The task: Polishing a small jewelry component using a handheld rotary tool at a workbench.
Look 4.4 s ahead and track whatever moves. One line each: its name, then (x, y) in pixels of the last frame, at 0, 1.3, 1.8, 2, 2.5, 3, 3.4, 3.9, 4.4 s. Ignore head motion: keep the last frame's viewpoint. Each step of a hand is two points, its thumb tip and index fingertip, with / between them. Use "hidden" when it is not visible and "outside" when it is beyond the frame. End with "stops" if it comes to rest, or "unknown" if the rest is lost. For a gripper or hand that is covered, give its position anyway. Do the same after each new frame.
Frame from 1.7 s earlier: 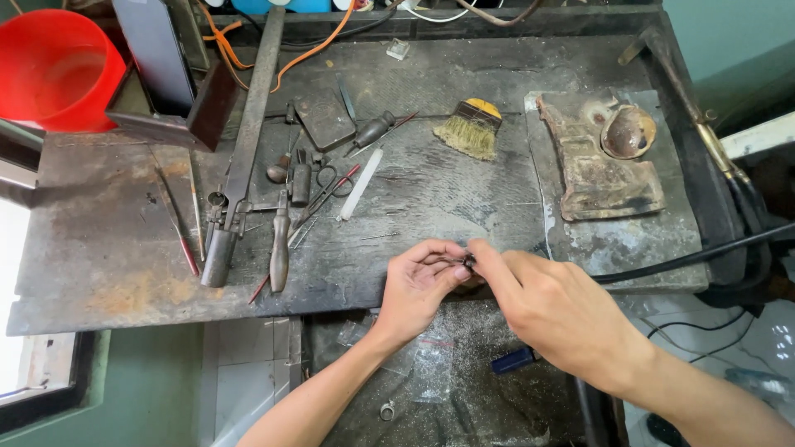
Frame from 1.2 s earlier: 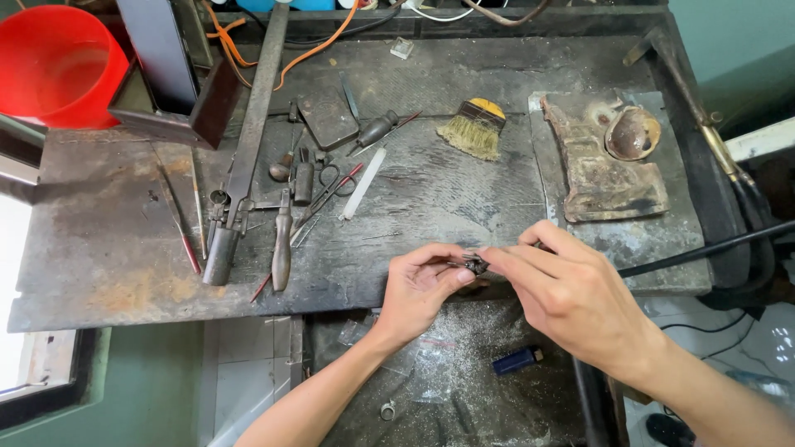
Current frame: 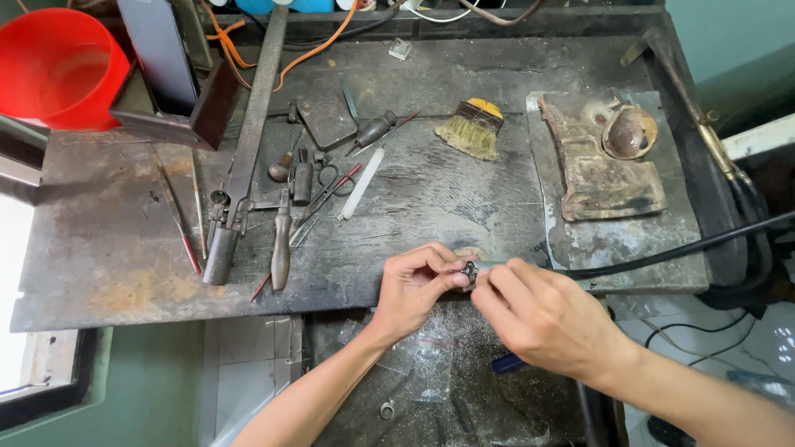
rotary tool handpiece with black cable: (482, 269) (481, 261) (478, 262) (475, 261) (470, 256) (473, 256) stops
small metal jewelry piece: (468, 269) (466, 259) (464, 259) (461, 257) (457, 252) (457, 249) (456, 252) (459, 256) (450, 246)
left hand: (466, 279)/(451, 282) (463, 269)/(448, 275) (464, 264)/(452, 270) (460, 261)/(449, 267) (454, 257)/(447, 262) (453, 254)/(446, 261) (444, 250)/(441, 256) (449, 256)/(446, 260) (447, 249)/(442, 253)
right hand: (486, 284)/(489, 285) (474, 273)/(492, 290) (464, 279)/(470, 271) (467, 273)/(466, 276) (491, 257)/(466, 260) (485, 266)/(464, 261) (480, 258)/(479, 255) (474, 271)/(473, 260) (463, 263)/(454, 251)

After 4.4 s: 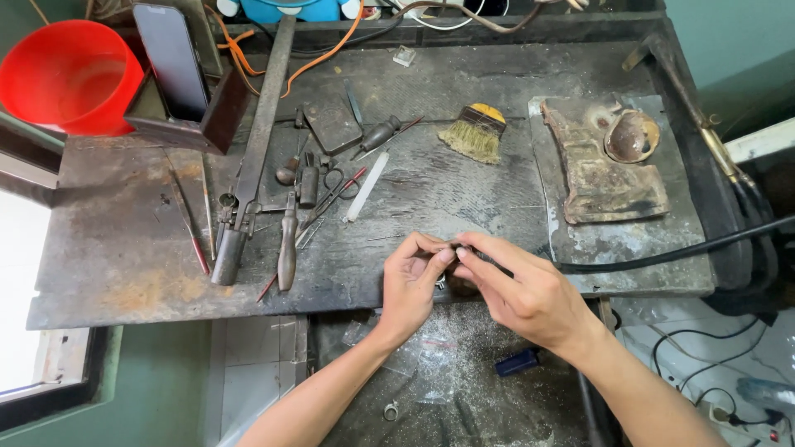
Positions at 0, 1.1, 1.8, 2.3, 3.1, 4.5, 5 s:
rotary tool handpiece with black cable: (478, 256) (487, 212) stops
small hinged metal tin: (333, 123) (333, 123) (333, 123) (333, 123) (334, 121) (360, 247) (361, 251)
wooden-handled hand vise: (287, 242) (281, 231) (304, 239) (279, 247) (269, 275) stops
left hand: (449, 251)/(445, 254) (293, 248)/(285, 224) (340, 272)/(328, 256) (302, 276)/(306, 266) (345, 151)/(340, 91) (357, 198)/(350, 184) (344, 273)/(362, 269)
right hand: (465, 264)/(456, 252) (487, 219)/(482, 200) (485, 222)/(481, 204) stops

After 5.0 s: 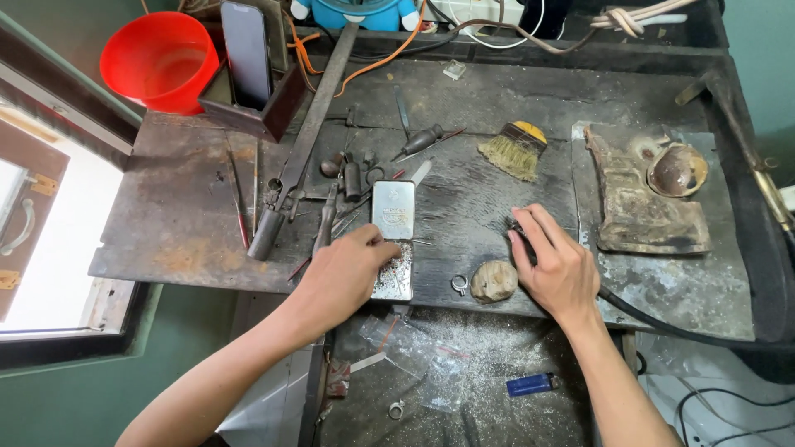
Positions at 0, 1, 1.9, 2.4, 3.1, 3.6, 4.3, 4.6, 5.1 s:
left hand: (373, 261)/(391, 260) (386, 271)/(384, 284) (364, 272)/(366, 285) (376, 287)/(393, 291) (384, 286)/(409, 281) (399, 278)/(399, 267) (396, 254)/(404, 249) (387, 250)/(385, 240) (372, 186)/(373, 177)

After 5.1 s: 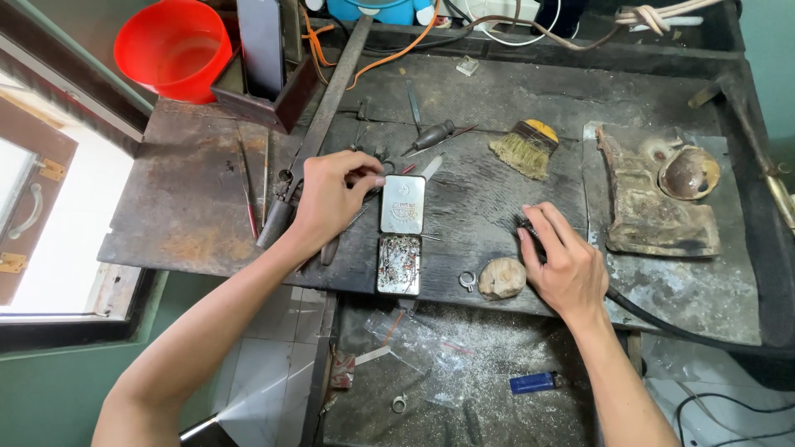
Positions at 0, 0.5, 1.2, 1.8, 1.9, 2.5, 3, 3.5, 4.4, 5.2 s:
rotary tool handpiece with black cable: (527, 225) (526, 225) (525, 227) (527, 226) (526, 227) (531, 231) (529, 230) (534, 245) (558, 277) (528, 266)
small hinged metal tin: (400, 235) (404, 260) (401, 259) (405, 258) (407, 259) (447, 141) (444, 102) (437, 99) stops
left hand: (382, 180)/(383, 171) (414, 230)/(416, 227) (423, 305)/(416, 308) (409, 305)/(403, 299) (404, 302)/(402, 299) (470, 195)/(466, 186) (456, 134)/(450, 134) (475, 260)/(473, 249) (496, 253)/(497, 252) (493, 250)/(494, 249)
right hand: (520, 232)/(522, 212) (522, 231)/(524, 212) (522, 232)/(523, 214) (522, 233)/(525, 216) (522, 234)/(526, 215) (526, 236)/(529, 217) (526, 238)/(527, 218) (521, 257)/(531, 221) (542, 269)/(524, 260) (534, 276)/(515, 261)

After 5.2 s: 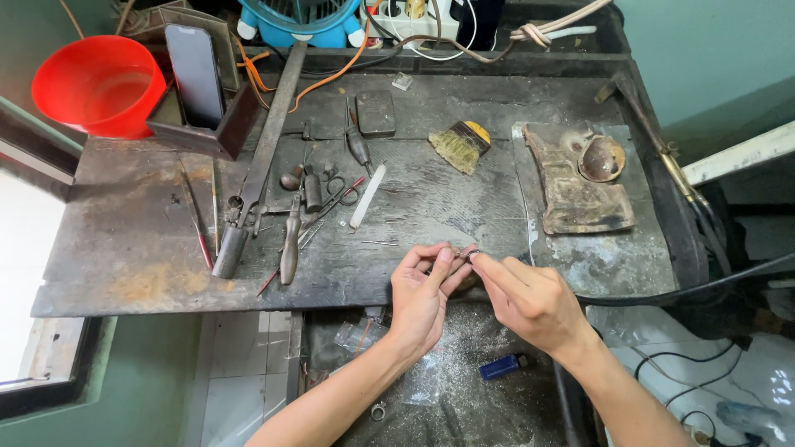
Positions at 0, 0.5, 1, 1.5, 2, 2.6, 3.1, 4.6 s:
rotary tool handpiece with black cable: (477, 258) (479, 263) (481, 267) (481, 265) (484, 264) (496, 271) (507, 279) (482, 279)
small metal jewelry piece: (461, 256) (463, 256) (464, 259) (466, 260) (471, 260) (484, 265) (494, 279) (477, 276)
left hand: (446, 249)/(448, 248) (448, 253)/(445, 254) (450, 255)/(447, 255) (452, 252)/(452, 250) (456, 252)/(456, 249) (473, 260)/(472, 250) (491, 285)/(484, 254) (477, 278)/(475, 264)
right hand: (483, 267)/(464, 255) (498, 268)/(480, 250) (504, 276)/(482, 254) (513, 273)/(482, 256) (520, 281)/(487, 262) (497, 282)/(498, 256) (505, 290)/(508, 261) (498, 287)/(471, 264)

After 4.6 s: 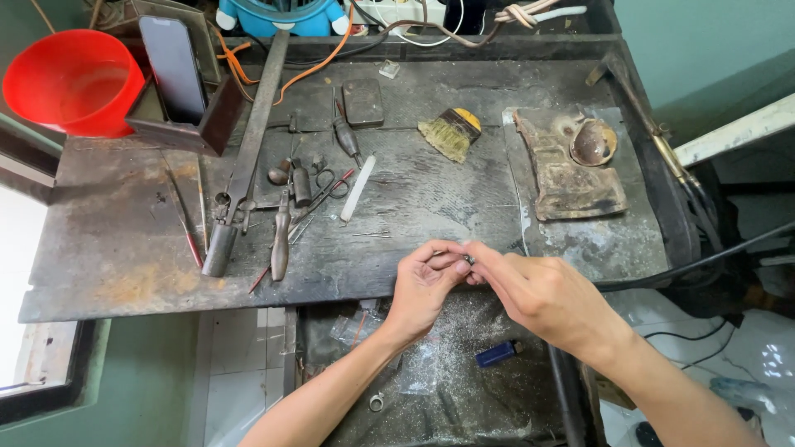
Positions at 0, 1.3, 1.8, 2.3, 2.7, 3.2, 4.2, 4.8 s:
rotary tool handpiece with black cable: (472, 262) (478, 265) (489, 279) (511, 280) (540, 277) (514, 280) (622, 278) (592, 273)
small metal jewelry piece: (467, 260) (472, 263) (481, 279) (500, 280) (523, 274) (506, 281) (596, 272) (568, 270)
left hand: (468, 262)/(466, 248) (473, 277)/(471, 253) (483, 291)/(475, 289) (504, 296)/(501, 270) (525, 287)/(521, 268) (509, 294)/(490, 290) (600, 282)/(596, 265) (566, 277)/(569, 264)
right hand: (488, 269)/(460, 247) (503, 276)/(493, 268) (517, 285)/(509, 295) (524, 283)/(532, 298) (565, 290)/(558, 282) (547, 291)/(523, 275) (658, 284)/(652, 286) (615, 285)/(613, 268)

